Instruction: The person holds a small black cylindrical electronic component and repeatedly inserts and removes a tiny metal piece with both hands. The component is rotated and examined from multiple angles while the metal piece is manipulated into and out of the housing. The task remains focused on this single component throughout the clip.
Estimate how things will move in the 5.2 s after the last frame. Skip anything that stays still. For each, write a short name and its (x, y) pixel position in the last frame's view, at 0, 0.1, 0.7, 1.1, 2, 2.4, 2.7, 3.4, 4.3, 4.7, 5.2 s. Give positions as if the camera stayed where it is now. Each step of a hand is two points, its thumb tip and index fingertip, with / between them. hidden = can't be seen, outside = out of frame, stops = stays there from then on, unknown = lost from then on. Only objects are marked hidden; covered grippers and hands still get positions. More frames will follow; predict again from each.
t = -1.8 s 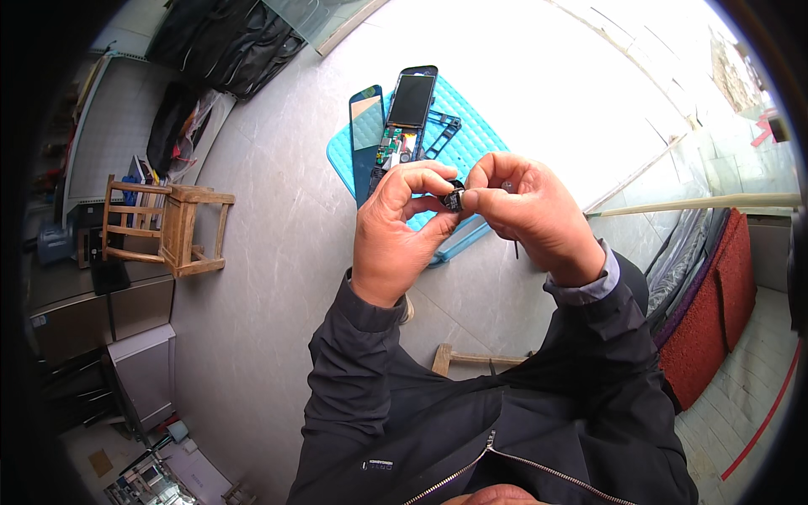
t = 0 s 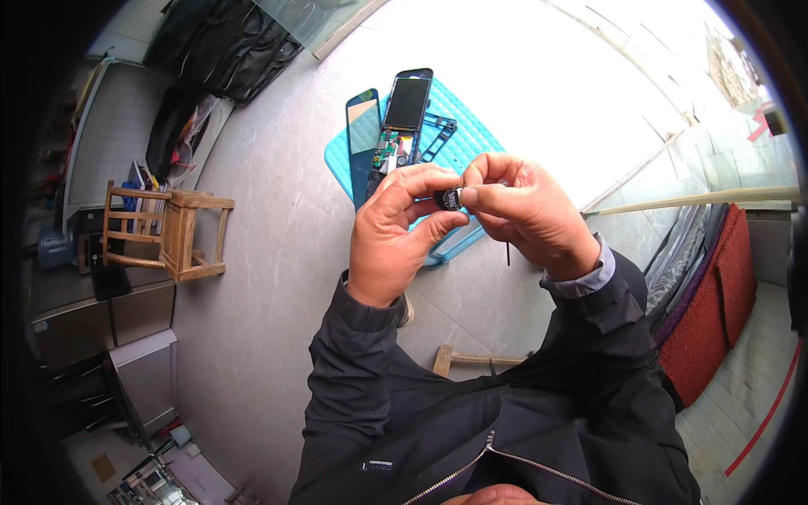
small black cylindrical camera module: (448, 199) (448, 199) (447, 199) (448, 197) (363, 177) (390, 185) (412, 191) (406, 195) (413, 192) (418, 194) (425, 194)
thin precision screwdriver: (508, 250) (508, 250) (506, 250) (509, 247) (497, 203) (509, 214) hidden hidden (495, 196) (495, 196) (491, 214)
left hand: (462, 223)/(451, 178) (462, 223)/(451, 178) (459, 223)/(449, 179) (457, 218)/(448, 178) (325, 193)/(347, 152) (356, 203)/(377, 160) (376, 201)/(401, 162) (363, 206)/(394, 164) (368, 197)/(400, 161) (377, 199)/(408, 167) (393, 199)/(419, 167)
right hand: (464, 193)/(473, 193) (465, 195)/(472, 193) (462, 193)/(471, 190) (469, 183)/(474, 185) (499, 148)/(480, 129) (483, 155)/(464, 144) (472, 176)/(455, 151) (461, 185)/(449, 165) (440, 216)/(437, 166) (442, 218)/(438, 167) (433, 218)/(429, 175)

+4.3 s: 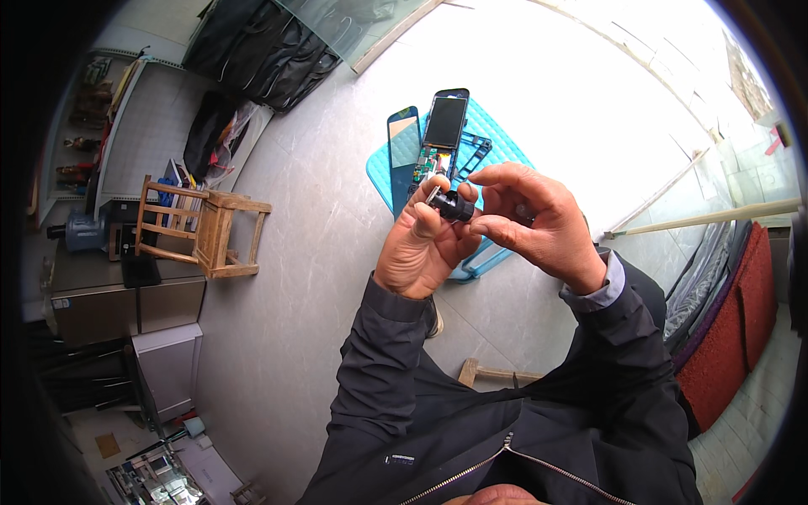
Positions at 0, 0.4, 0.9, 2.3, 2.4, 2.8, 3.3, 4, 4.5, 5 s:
small black cylindrical camera module: (452, 206) (456, 208) (462, 208) (462, 203) (462, 202) (459, 204) (453, 202) (469, 201) (467, 201) (468, 193)
thin precision screwdriver: (525, 212) (525, 213) (521, 229) (516, 234) (515, 233) (519, 225) (528, 212) hidden hidden hidden
left hand: (411, 208)/(440, 177) (419, 210)/(448, 182) (434, 211)/(458, 183) (441, 208)/(457, 180) (438, 207)/(456, 180) (425, 205)/(453, 181) (429, 210)/(450, 179) (453, 214)/(464, 182) (451, 212)/(467, 182) (435, 200)/(463, 176)
right hand: (476, 229)/(474, 183) (477, 230)/(475, 184) (469, 231)/(467, 191) (473, 228)/(477, 213) (473, 229)/(478, 212) (470, 231)/(476, 195) (482, 223)/(486, 187) (476, 221)/(474, 191) (476, 217)/(480, 198) (475, 213)/(479, 189)

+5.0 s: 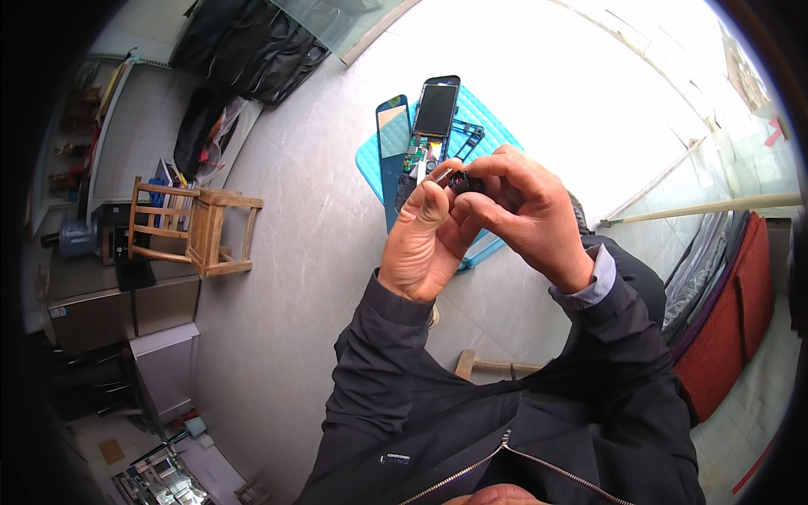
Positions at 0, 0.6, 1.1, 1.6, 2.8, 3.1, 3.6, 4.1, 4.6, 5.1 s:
left hand: (425, 190)/(454, 164) (417, 176)/(456, 164) (422, 178)/(456, 167) (423, 179)/(459, 169) (435, 177)/(467, 172) (424, 176)/(467, 169) (432, 178)/(466, 167) (457, 193)/(454, 158) (467, 201)/(452, 159) (479, 208)/(462, 164)
right hand: (467, 203)/(471, 177) (469, 193)/(469, 174) (468, 192)/(473, 171) (471, 192)/(472, 170) (476, 184)/(469, 159) (475, 184)/(469, 159) (472, 187)/(469, 160) (474, 191)/(464, 159) (475, 195)/(463, 168) (479, 194)/(465, 170)

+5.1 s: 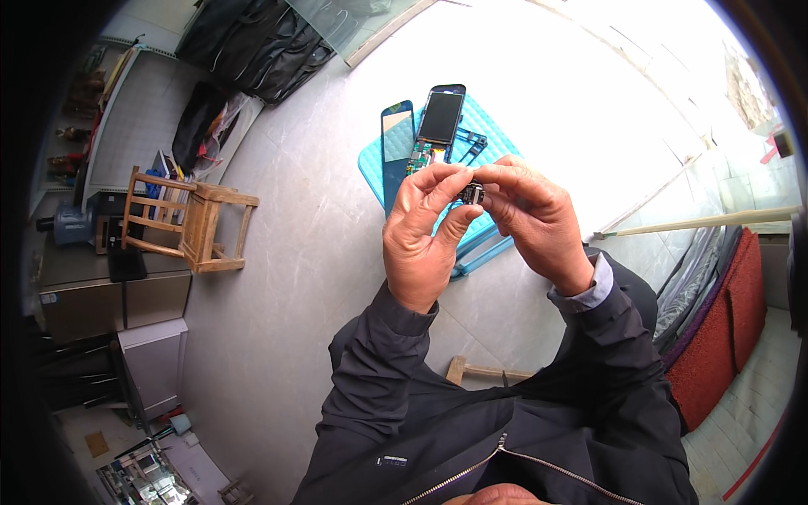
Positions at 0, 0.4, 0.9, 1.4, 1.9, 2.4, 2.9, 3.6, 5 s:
left hand: (482, 215)/(469, 171) (485, 217)/(472, 177) (484, 215)/(468, 177) (484, 213)/(468, 177) (480, 213)/(468, 175) (479, 211)/(469, 173) (472, 211)/(467, 174) (472, 210)/(467, 175) (471, 201)/(460, 172)
right hand: (483, 201)/(471, 177) (485, 200)/(477, 183) (485, 200)/(475, 183) (485, 200)/(476, 184) (484, 200)/(475, 186) (485, 199)/(475, 183) (484, 200)/(475, 183) (485, 199)/(478, 186) (523, 151)/(510, 143)

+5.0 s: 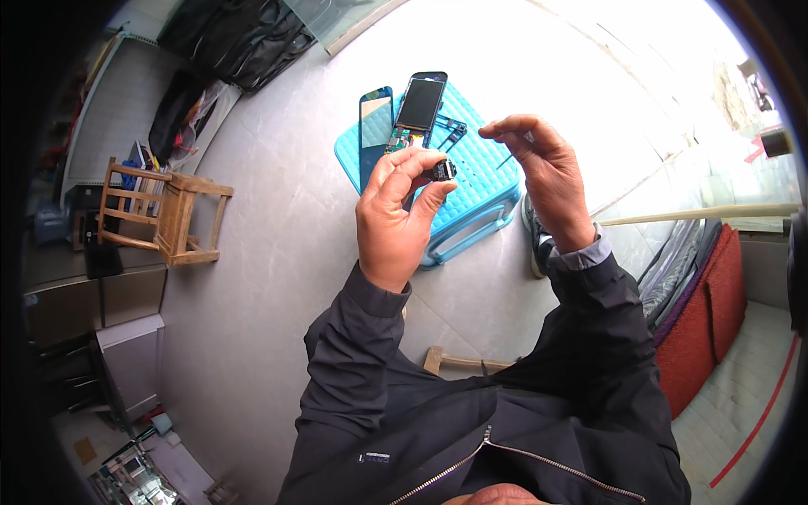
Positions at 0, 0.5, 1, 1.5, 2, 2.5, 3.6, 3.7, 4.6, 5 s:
thin precision screwdriver: (509, 158) (493, 163) (495, 162) (494, 161) (494, 161) (500, 168) hidden hidden (477, 175) (479, 174)
right hand: (505, 137)/(492, 128) (496, 143)/(486, 139) (498, 144)/(487, 139) (497, 143)/(488, 139) (496, 142)/(487, 139) (495, 144)/(488, 137) (483, 176)/(487, 174) stops

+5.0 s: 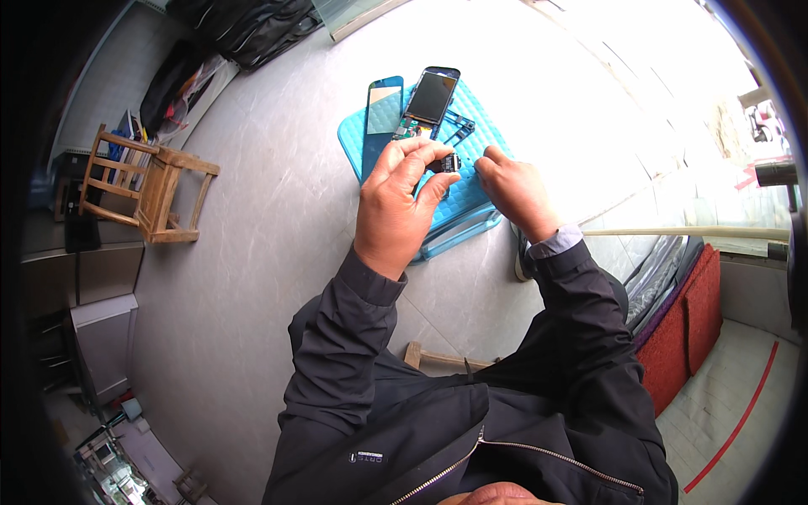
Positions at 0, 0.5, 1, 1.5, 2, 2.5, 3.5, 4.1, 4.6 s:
small black cylindrical camera module: (446, 163) (446, 163) (446, 162) (455, 162) (463, 164) (465, 163) (456, 164) (457, 170) (456, 173)
left hand: (450, 177)/(444, 148) (453, 177)/(446, 150) (453, 174)/(446, 150) (461, 176)/(456, 149) (467, 179)/(463, 152) (461, 176)/(461, 149) (460, 176)/(456, 150) (463, 180)/(459, 155) (461, 184)/(460, 160)
right hand: (488, 174)/(490, 174) (493, 170)/(495, 172) (488, 174)/(490, 174) (489, 154)/(488, 148) (479, 158)/(477, 156) (474, 159)/(475, 152) (469, 160)/(468, 153) (473, 170)/(469, 161) (470, 173)/(469, 167)

